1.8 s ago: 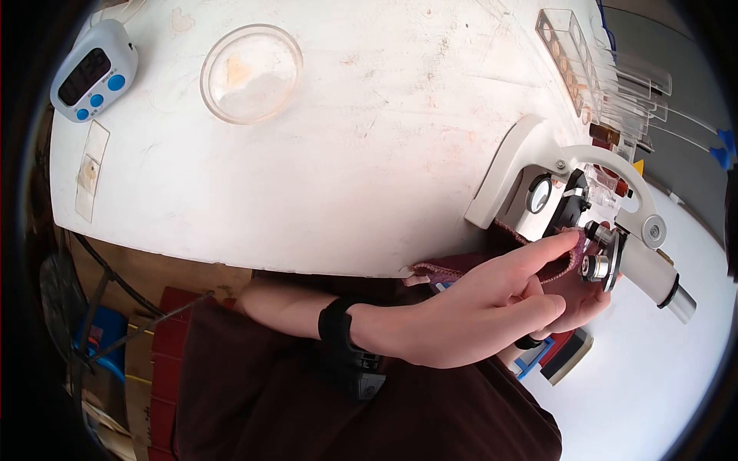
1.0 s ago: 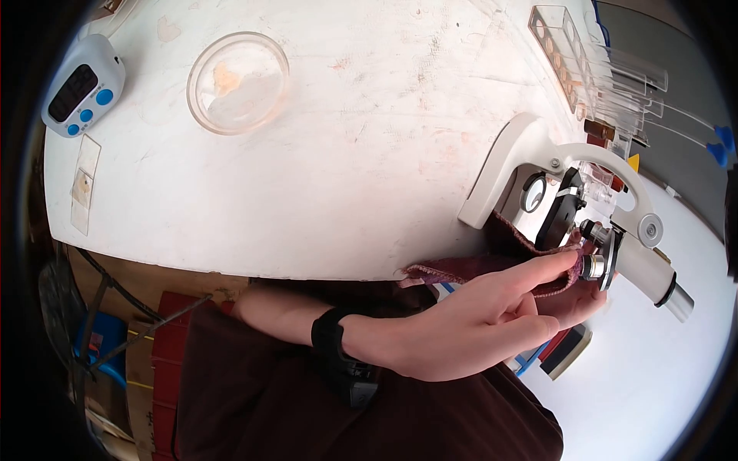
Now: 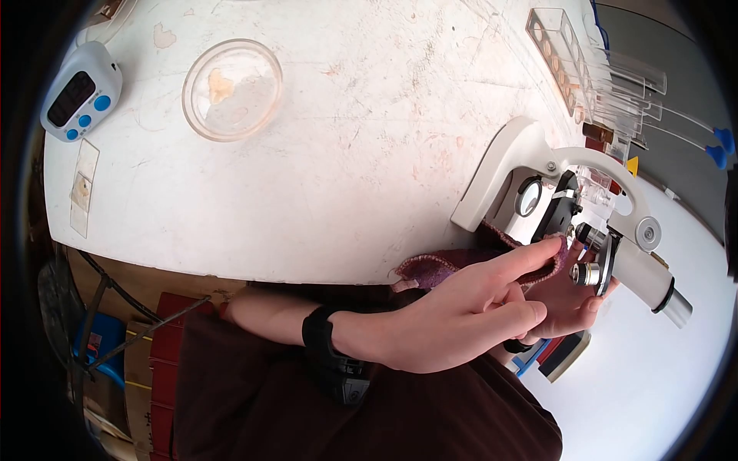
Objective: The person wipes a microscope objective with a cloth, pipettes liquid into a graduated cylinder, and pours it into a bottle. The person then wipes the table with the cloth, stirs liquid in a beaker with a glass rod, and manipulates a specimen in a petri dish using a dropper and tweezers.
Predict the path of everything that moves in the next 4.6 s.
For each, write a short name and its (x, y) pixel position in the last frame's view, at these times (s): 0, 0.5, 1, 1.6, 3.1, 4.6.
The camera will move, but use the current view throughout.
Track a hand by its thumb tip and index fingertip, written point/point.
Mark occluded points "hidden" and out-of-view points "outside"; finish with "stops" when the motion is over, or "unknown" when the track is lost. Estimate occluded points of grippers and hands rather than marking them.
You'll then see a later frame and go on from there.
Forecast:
left hand: (543, 312)/(548, 242) (536, 309)/(542, 240) (537, 310)/(544, 241) (539, 307)/(546, 242) (534, 331)/(552, 256) (497, 303)/(523, 261)

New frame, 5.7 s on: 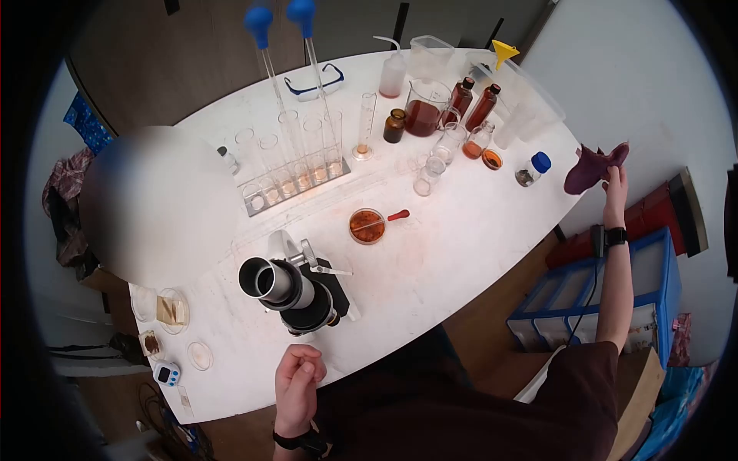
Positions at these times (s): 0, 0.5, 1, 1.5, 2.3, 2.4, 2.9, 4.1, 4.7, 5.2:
purple cloth: (593, 167) (561, 162) (568, 172) stops
white microscope: (306, 295) (306, 295) (306, 295) (310, 283) (290, 294) (272, 298) (177, 227) (165, 199) (159, 204) (159, 204)
left hand: (310, 361)/(315, 356) (323, 356)/(328, 347) (331, 361)/(337, 348) (251, 367)/(244, 357) (257, 370)/(249, 359) (257, 371)/(249, 360) (258, 372)/(248, 362) (262, 370)/(252, 360) (261, 368)/(252, 359) (282, 360)/(279, 346)
right hand: (612, 165)/(607, 164) (573, 163)/(583, 158) (422, 301)/(406, 240) (323, 341)/(314, 297) (312, 341)/(264, 280) (291, 341)/(242, 281) (186, 274)/(171, 226) (174, 237)/(175, 195) (263, 309)/(222, 266) (351, 320)/(322, 299)

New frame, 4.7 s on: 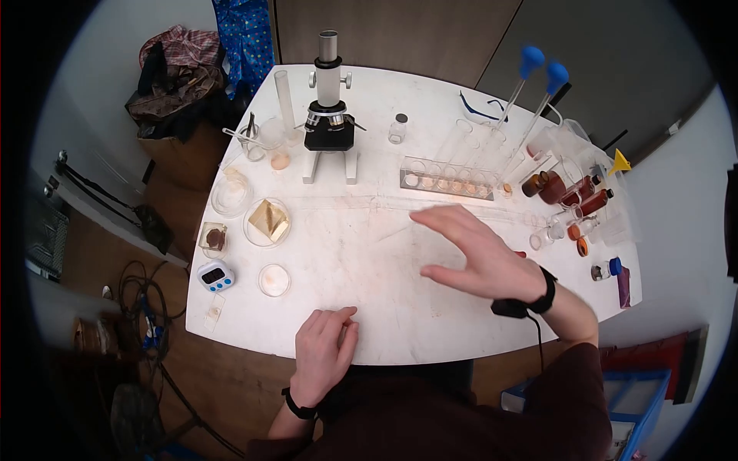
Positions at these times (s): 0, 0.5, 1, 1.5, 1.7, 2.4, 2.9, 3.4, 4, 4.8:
left hand: (354, 324)/(352, 311) (399, 324)/(404, 311) (467, 293)/(475, 289) (497, 261)/(508, 224) (495, 264)/(507, 224) (472, 164)/(475, 140) (456, 156)/(458, 102) (490, 283)/(485, 268) (464, 390)/(458, 374) (464, 385)/(460, 370)
right hand: (429, 272)/(416, 215) (481, 314)/(469, 287) (567, 263)/(551, 250) (510, 264)/(513, 231) (507, 269)/(511, 230) (508, 265)/(510, 231) (508, 266)/(510, 234) (592, 233)/(593, 220) (573, 221)/(584, 210) (566, 220)/(574, 216)

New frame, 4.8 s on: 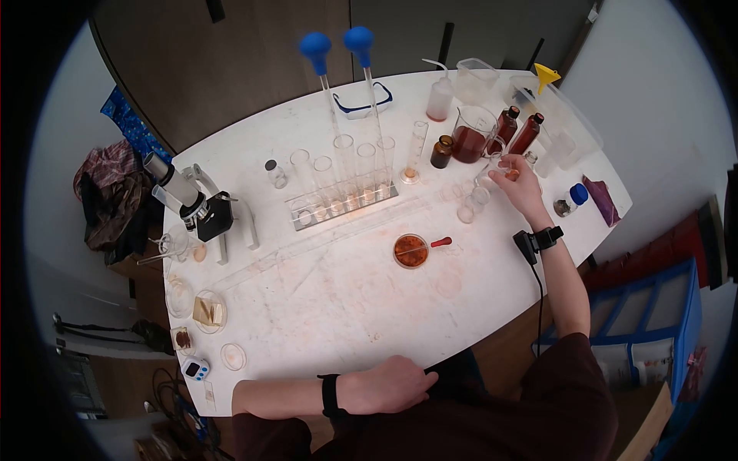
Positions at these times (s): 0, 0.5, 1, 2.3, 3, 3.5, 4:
petri dish of red specimen with dropper: (411, 250) (411, 250) (411, 250) (411, 250) (411, 250) (410, 251) (425, 255)
small clear glass beaker: (489, 175) (502, 126) (413, 108) (408, 131) stops
right hand: (491, 175)/(502, 164) (503, 114)/(512, 102) (414, 102)/(417, 86) (409, 128)/(410, 111) (476, 222)/(475, 194) (421, 279)/(404, 235) (428, 274)/(418, 236)

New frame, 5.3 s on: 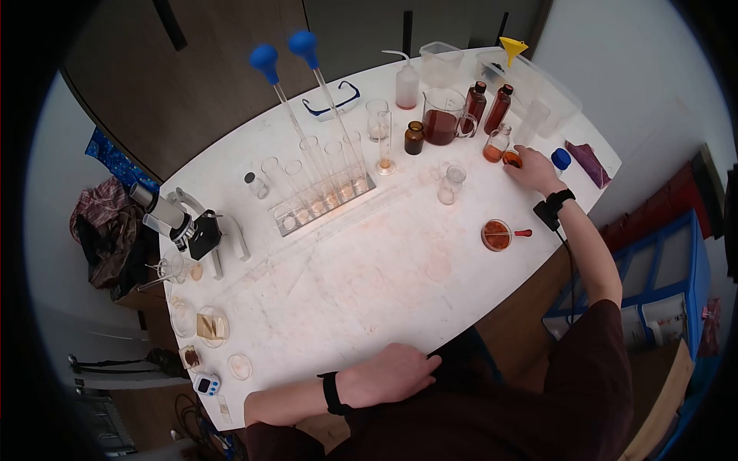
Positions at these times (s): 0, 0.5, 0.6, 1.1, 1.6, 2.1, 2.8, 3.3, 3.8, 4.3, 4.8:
small orange dish: (512, 159) (511, 185) (509, 190) (508, 199) stops
glass bottle with blue cap: (557, 164) (557, 164) (557, 164) (552, 167) (546, 160) (525, 160) stops
clear glass reagent bottle: (449, 190) (449, 190) (449, 190) (449, 190) (449, 190) (449, 190) (449, 190) (449, 190) (449, 190) (379, 262) (356, 324)
glass stopper: (455, 175) (455, 175) (455, 175) (455, 175) (455, 175) (455, 175) (455, 175) (455, 175) (458, 175) (393, 246) (367, 305)
left hand: (432, 380)/(424, 369) (432, 380)/(425, 369) (432, 380)/(425, 369) (432, 379)/(424, 369) (433, 378)/(426, 368) (433, 378)/(426, 368) (432, 379)/(425, 367) (429, 378)/(421, 369) (430, 378)/(425, 368) (392, 296)/(347, 222) (372, 348)/(376, 287)
right hand: (511, 168)/(518, 150) (512, 194)/(515, 168) (510, 201)/(512, 174) (556, 158)/(561, 138) (551, 155)/(555, 139) (509, 137)/(513, 116) (510, 140)/(510, 121) (507, 142)/(508, 120) (455, 189)/(448, 168) (376, 273)/(369, 233) (320, 330)/(325, 294)

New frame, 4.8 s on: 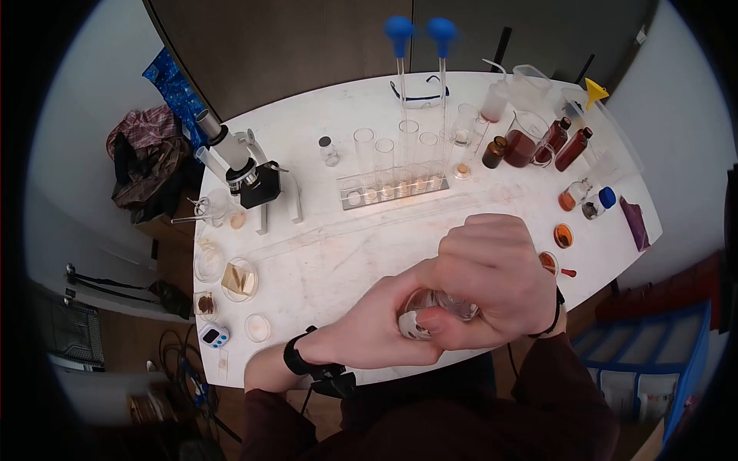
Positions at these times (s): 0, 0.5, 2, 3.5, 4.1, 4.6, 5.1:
clear glass reagent bottle: (420, 319) (416, 295) (407, 295) (390, 293) (387, 287) (385, 256) (376, 249)
glass stopper: (454, 304) (463, 232) (431, 257) (406, 233) (398, 234) (406, 230) (402, 248)
left hand: (438, 348)/(460, 288) (445, 322)/(442, 270) (447, 303)/(436, 252) (354, 223)/(426, 240) (361, 227)/(424, 248) (416, 261)/(400, 216) (415, 259)/(395, 215)
right hand: (416, 321)/(428, 286) (491, 202)/(432, 224) (483, 260)/(378, 213) (398, 268)/(371, 199) (413, 226)/(369, 212) (411, 256)/(403, 209) (402, 277)/(401, 217)

